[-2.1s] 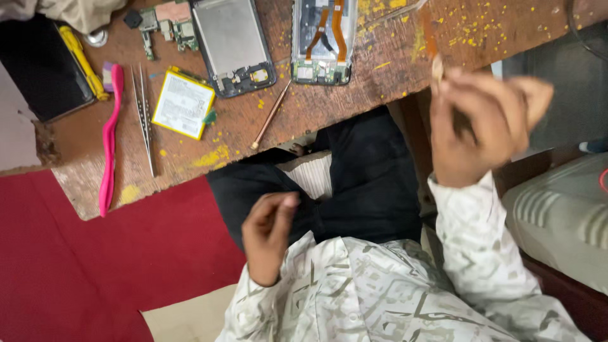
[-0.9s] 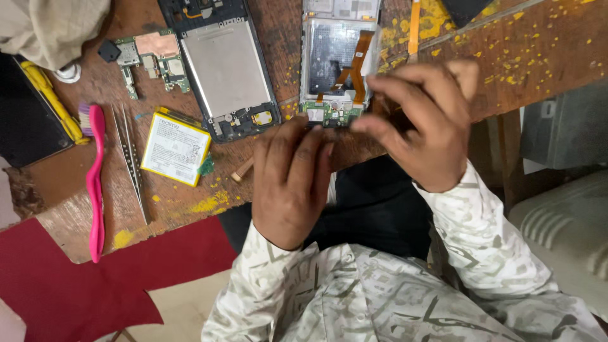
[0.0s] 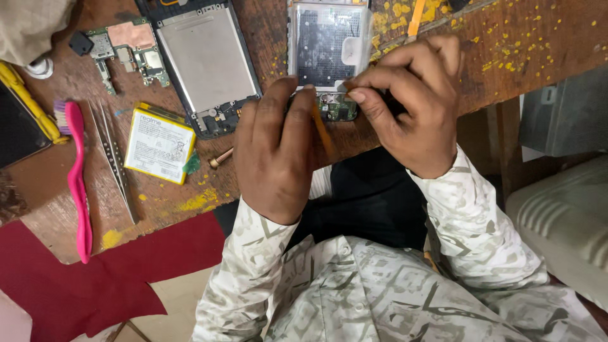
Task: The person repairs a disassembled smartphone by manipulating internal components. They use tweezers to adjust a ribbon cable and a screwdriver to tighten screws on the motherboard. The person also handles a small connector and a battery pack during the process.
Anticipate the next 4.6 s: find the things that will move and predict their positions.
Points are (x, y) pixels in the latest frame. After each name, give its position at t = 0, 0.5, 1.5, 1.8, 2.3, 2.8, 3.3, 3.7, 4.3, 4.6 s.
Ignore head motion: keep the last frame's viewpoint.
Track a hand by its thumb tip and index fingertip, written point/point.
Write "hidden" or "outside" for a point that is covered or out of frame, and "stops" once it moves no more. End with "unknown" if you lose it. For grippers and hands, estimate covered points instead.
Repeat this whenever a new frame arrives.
left hand: (305, 118)/(301, 91) (301, 116)/(301, 90) (272, 121)/(267, 68) (274, 122)/(268, 70) (315, 128)/(294, 77) (332, 121)/(303, 83) (336, 121)/(305, 82) (332, 120)/(315, 84) stops
right hand: (350, 92)/(361, 86) (354, 96)/(363, 85) (366, 82)/(372, 80) (362, 78)/(371, 78) (369, 72)/(378, 73) (369, 67)/(377, 73) (368, 68)/(385, 45) (372, 68)/(389, 44) (367, 68)/(386, 45) (367, 68)/(381, 46)

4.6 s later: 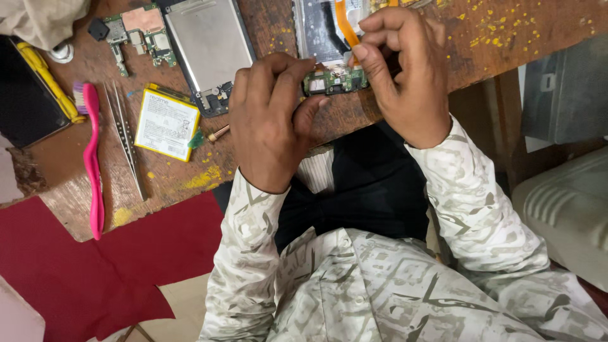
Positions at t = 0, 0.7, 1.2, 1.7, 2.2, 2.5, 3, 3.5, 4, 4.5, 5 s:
phone chassis with green board and orange flex cables: (331, 33) (336, 31) (327, 21) (326, 11) (323, 19) (326, 26) (323, 21) (325, 15) (320, 13) (316, 19) (315, 20)
copper precision screwdriver: (221, 132) (221, 132) (221, 132) (221, 132) (221, 132) (221, 132) (263, 96) (278, 159) (306, 119) (323, 115) (325, 115)
left hand: (323, 97)/(309, 60) (321, 98)/(302, 45) (314, 96)/(304, 40) (312, 91)/(303, 39) (303, 91)/(294, 47) (254, 119)/(245, 94) (264, 127)/(262, 89) (289, 176)/(278, 127) (324, 99)/(310, 97) (332, 94)/(323, 100) (333, 94)/(326, 100)
right hand: (357, 48)/(370, 27) (365, 46)/(380, 26) (349, 69)/(368, 35) (346, 94)/(356, 24) (344, 94)/(352, 54) (344, 90)/(350, 63) (338, 94)/(346, 63) (334, 97)/(340, 56) (346, 92)/(341, 54) (342, 95)/(338, 56) (342, 95)/(338, 58)

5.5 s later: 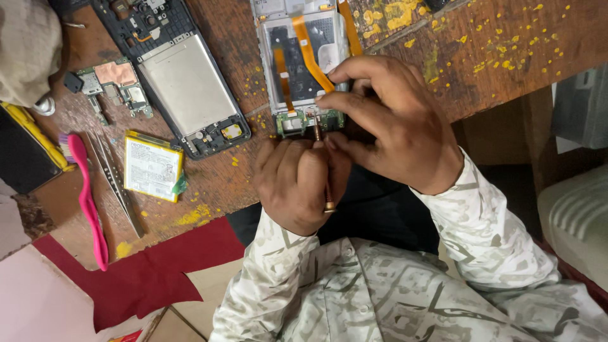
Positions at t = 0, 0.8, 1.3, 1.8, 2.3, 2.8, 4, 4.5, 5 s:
phone chassis with green board and orange flex cables: (302, 57) (300, 55) (308, 41) (306, 41) (312, 40) (315, 39) (312, 38) (312, 41) (304, 39)
copper precision screwdriver: (323, 163) (307, 162) (297, 146) (294, 139) (292, 137) (291, 136) (289, 136) (289, 137) (284, 131)
left hand: (328, 139)/(321, 154) (317, 142)/(304, 153) (300, 161)/(287, 143) (295, 135)/(282, 120) (293, 129)/(282, 127) (294, 132)/(281, 134) (299, 132)/(284, 133) (297, 133)/(282, 135) (293, 126)/(276, 129)
right hand: (335, 136)/(326, 104) (330, 135)/(330, 105) (330, 125)/(330, 98) (326, 124)/(328, 97) (323, 122)/(329, 97) (319, 123)/(332, 98) (320, 124)/(332, 98) (318, 121)/(332, 90) (394, 171)/(395, 170)

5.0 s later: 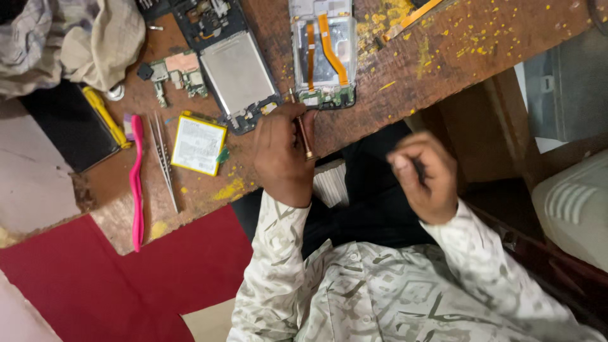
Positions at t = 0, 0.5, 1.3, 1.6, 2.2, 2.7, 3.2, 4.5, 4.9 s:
phone chassis with green board and orange flex cables: (323, 46) (323, 46) (343, 59) (349, 73) (347, 45) (344, 38) (341, 38) (335, 36) (335, 37)
copper precision screwdriver: (301, 126) (301, 122) (295, 101) (292, 108) (285, 126) (279, 119) (158, 103) (145, 76) (145, 76)
metal tweezers: (163, 160) (163, 160) (163, 160) (163, 160) (163, 160) (163, 160) (163, 160) (167, 165) (294, 57)
left hand: (312, 111)/(299, 111) (349, 122)/(293, 98) (336, 134)/(295, 90) (318, 145)/(304, 99) (266, 155)/(277, 114) (287, 98)/(272, 96) (185, 127)/(164, 104) (170, 159)/(156, 146) (290, 82)/(280, 47)
right hand: (396, 157)/(396, 158) (401, 147)/(407, 136) (410, 142)/(414, 83) (369, 101)/(328, 8) (357, 80)/outside (344, 71)/outside (351, 74)/outside (343, 73)/(344, 4) (344, 71)/outside

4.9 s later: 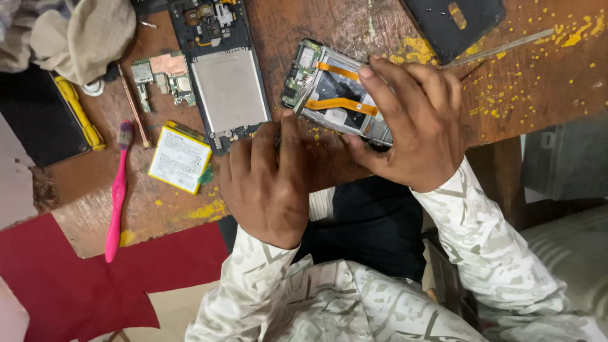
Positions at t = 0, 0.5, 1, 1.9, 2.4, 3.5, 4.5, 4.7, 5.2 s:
metal tweezers: (297, 108) (277, 128) (277, 124) (274, 128) (271, 128) (275, 115) (276, 118) (276, 118) (281, 114)
left hand: (290, 142)/(285, 107) (288, 140)/(281, 106) (286, 137)/(288, 98) (283, 141)/(283, 95) (284, 140)/(279, 97) (284, 129)/(283, 95) (280, 131)/(288, 96) (278, 130)/(290, 96) (288, 124)/(291, 88)
right hand: (348, 130)/(368, 70) (350, 130)/(387, 62) (347, 132)/(403, 65) (353, 131)/(399, 67) (354, 131)/(397, 67) (347, 131)/(395, 57) (346, 136)/(386, 75) (346, 135)/(388, 75) (347, 131)/(391, 71)

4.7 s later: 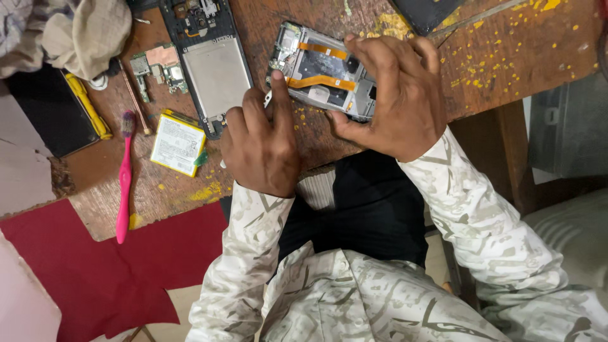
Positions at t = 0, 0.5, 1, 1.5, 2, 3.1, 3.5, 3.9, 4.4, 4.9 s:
metal tweezers: (268, 98) (272, 94) (268, 108) (272, 98) (267, 93) (273, 73) (267, 86) (272, 83) (278, 73) (276, 76)
left hand: (265, 105)/(272, 70) (273, 98)/(272, 63) (284, 94)/(274, 65) (269, 110)/(277, 71) (285, 101)/(273, 60) (281, 84)/(273, 51) (271, 90)/(266, 49) (285, 94)/(275, 56) (282, 87)/(278, 50) (274, 97)/(277, 54)
right hand: (331, 107)/(359, 39) (333, 104)/(362, 35) (331, 109)/(364, 38) (334, 112)/(362, 42) (329, 98)/(378, 39) (325, 113)/(366, 49) (332, 115)/(365, 58) (327, 117)/(368, 49) (321, 119)/(371, 44) (330, 121)/(371, 54)

